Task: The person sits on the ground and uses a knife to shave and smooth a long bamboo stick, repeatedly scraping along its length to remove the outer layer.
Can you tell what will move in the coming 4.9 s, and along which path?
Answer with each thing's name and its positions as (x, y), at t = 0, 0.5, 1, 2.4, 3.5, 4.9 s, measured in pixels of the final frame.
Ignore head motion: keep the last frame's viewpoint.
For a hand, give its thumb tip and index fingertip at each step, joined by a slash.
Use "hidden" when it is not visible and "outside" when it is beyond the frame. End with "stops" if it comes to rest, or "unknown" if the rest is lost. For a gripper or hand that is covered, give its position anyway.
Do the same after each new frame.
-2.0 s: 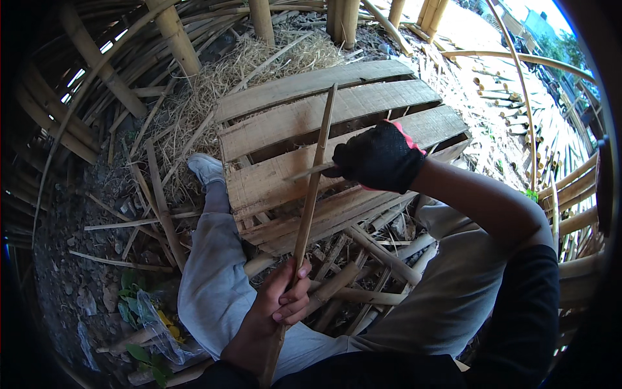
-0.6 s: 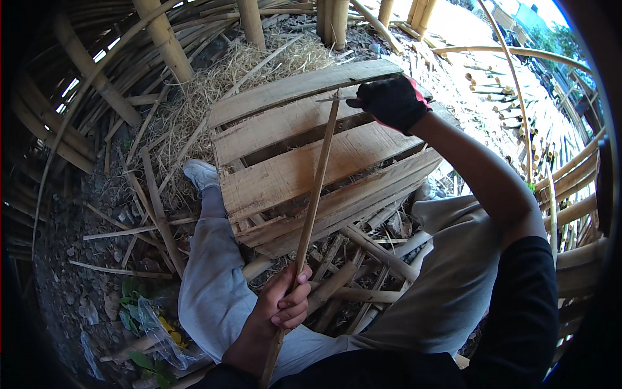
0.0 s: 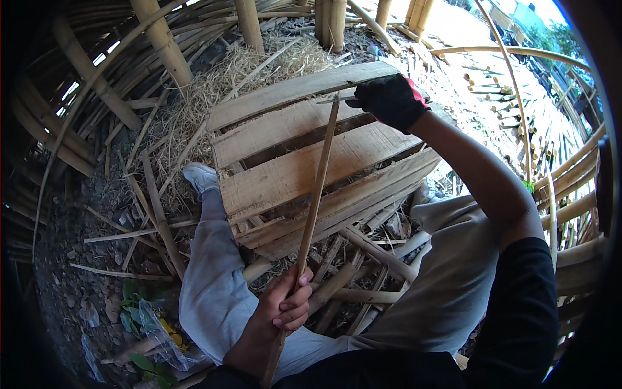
long thin bamboo stick: (309, 229) (310, 231) (309, 229) (324, 223) (306, 222) (261, 210)
knife with pink patterned handle: (356, 97) (360, 95) (342, 117) (379, 58) (357, 74) (364, 154)
left hand: (287, 266)/(301, 282) (286, 268)/(300, 286) (289, 266)/(303, 282) (299, 276)/(317, 295) (287, 269)/(302, 286) (259, 268)/(264, 282)
right hand: (356, 107)/(365, 101) (358, 104)/(366, 99) (345, 119)/(355, 114) (368, 71)/(369, 80) (358, 92)/(351, 81) (376, 172)/(366, 153)

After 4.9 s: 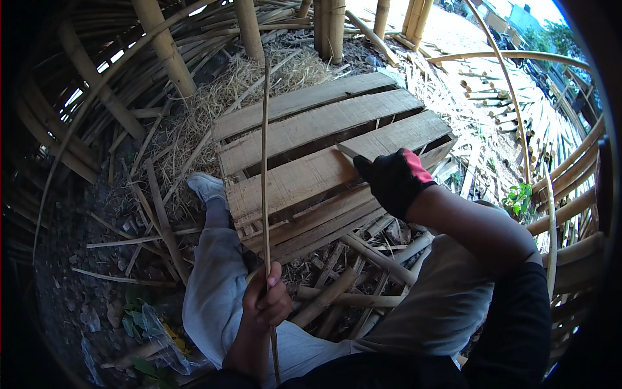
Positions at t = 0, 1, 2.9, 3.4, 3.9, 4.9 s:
long thin bamboo stick: (265, 214) (290, 219) (293, 224) (291, 225) (269, 224) (282, 225)
knife with pink patterned handle: (363, 161) (428, 112) (293, 151) (341, 105) (334, 158) (336, 115)
left hand: (263, 270)/(268, 282) (282, 265)/(288, 279) (281, 265)/(293, 281) (280, 264)/(292, 277) (265, 264)/(269, 277) (275, 264)/(284, 277)
right hand: (374, 178)/(364, 160) (435, 128)/(435, 119) (310, 144)/(302, 136) (342, 117)/(349, 113) (343, 162)/(334, 152) (340, 125)/(343, 118)

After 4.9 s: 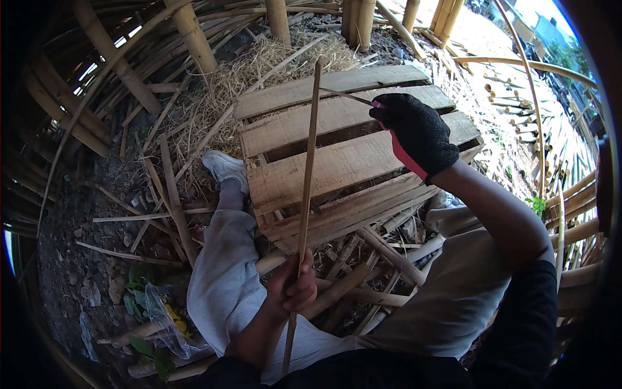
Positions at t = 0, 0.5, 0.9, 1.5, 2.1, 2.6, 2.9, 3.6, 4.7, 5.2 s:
long thin bamboo stick: (304, 214) (322, 217) (335, 229) stops
knife with pink patterned handle: (372, 104) (335, 166) (355, 139) (368, 121) (354, 161) (353, 156) (354, 166) (350, 165) (334, 211) (338, 217)
left hand: (292, 254)/(301, 269) (305, 263)/(309, 284) (313, 266)/(324, 286) (308, 262)/(322, 282) (313, 262)/(317, 280) (313, 263)/(314, 279) (315, 264)/(313, 280) (311, 258)/(312, 281) (311, 255)/(314, 283) (314, 253)/(320, 282)
right hand: (376, 115)/(378, 108) (351, 162)/(349, 163) (363, 139)/(367, 143) (370, 137)/(371, 144) (364, 163)/(368, 171) (366, 160)/(374, 167) (365, 170)/(370, 173) (365, 170)/(370, 171) (347, 201)/(340, 194) (345, 216)/(338, 208)

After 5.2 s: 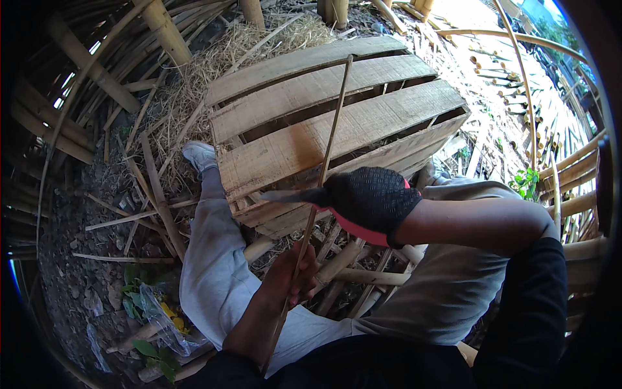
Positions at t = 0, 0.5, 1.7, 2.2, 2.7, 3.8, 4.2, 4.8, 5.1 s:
long thin bamboo stick: (312, 214) (308, 212) (312, 189) stops
knife with pink patterned handle: (313, 196) (313, 164) (335, 79) (324, 124) (318, 152) (314, 164) (329, 182) (339, 142) (336, 151)
right hand: (320, 195)/(314, 187) (324, 178)/(321, 161) (338, 88)/(343, 85) (333, 124)/(343, 129) (330, 146)/(338, 148) (323, 167)/(326, 170) (327, 192)/(332, 195) (342, 158)/(347, 172) (338, 164)/(334, 166)

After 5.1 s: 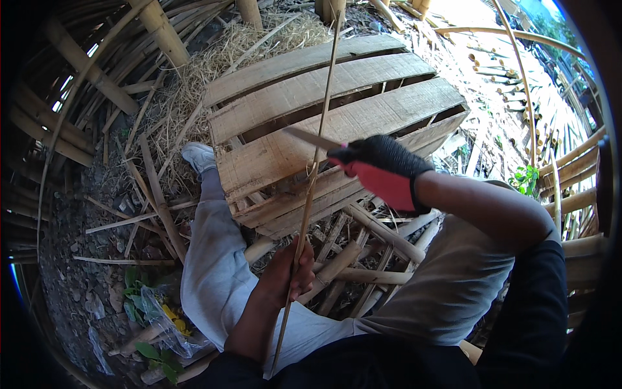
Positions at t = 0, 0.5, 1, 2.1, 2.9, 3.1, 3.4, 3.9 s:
long thin bamboo stick: (311, 191) (314, 189) (315, 186) (325, 189) (321, 180) (327, 171) (323, 179) (319, 181)
knife with pink patterned handle: (339, 150) (319, 199) (310, 194) (337, 187) (342, 169) (336, 180) (335, 190) (321, 191)
left hand: (293, 235)/(303, 264) (295, 232)/(305, 260) (292, 235)/(304, 263) (299, 243)/(315, 262) (305, 199)/(327, 211) (307, 198)/(324, 209) (311, 214)/(323, 225) (305, 213)/(320, 227)
right hand: (341, 163)/(337, 165) (325, 206)/(324, 209) (315, 207)/(311, 182) (343, 194)/(351, 179) (346, 178)/(362, 162) (342, 173)/(361, 169) (336, 168)/(365, 177) (328, 168)/(330, 146)

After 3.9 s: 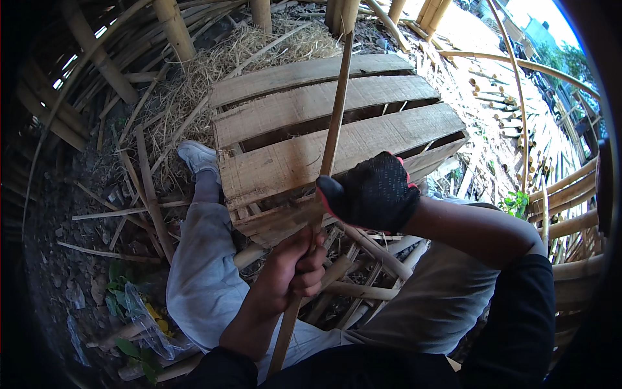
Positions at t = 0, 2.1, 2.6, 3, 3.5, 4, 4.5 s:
long thin bamboo stick: (321, 197) (195, 242) (176, 289) (177, 299) (180, 298) (184, 298) (190, 294)
knife with pink patterned handle: (322, 207) (333, 137) (342, 173) stops
left hand: (304, 228)/(318, 243) (180, 222)/(197, 241) (152, 258)/(171, 276) (157, 267)/(169, 281) (158, 265)/(171, 282) (156, 256)/(178, 281) (166, 259)/(182, 276)
right hand: (331, 185)/(334, 163) (344, 148)/(346, 131) (302, 313)/(280, 288) (313, 332)/(290, 335) (311, 359)/(274, 354) (310, 354)/(275, 347) (312, 342)/(282, 334)

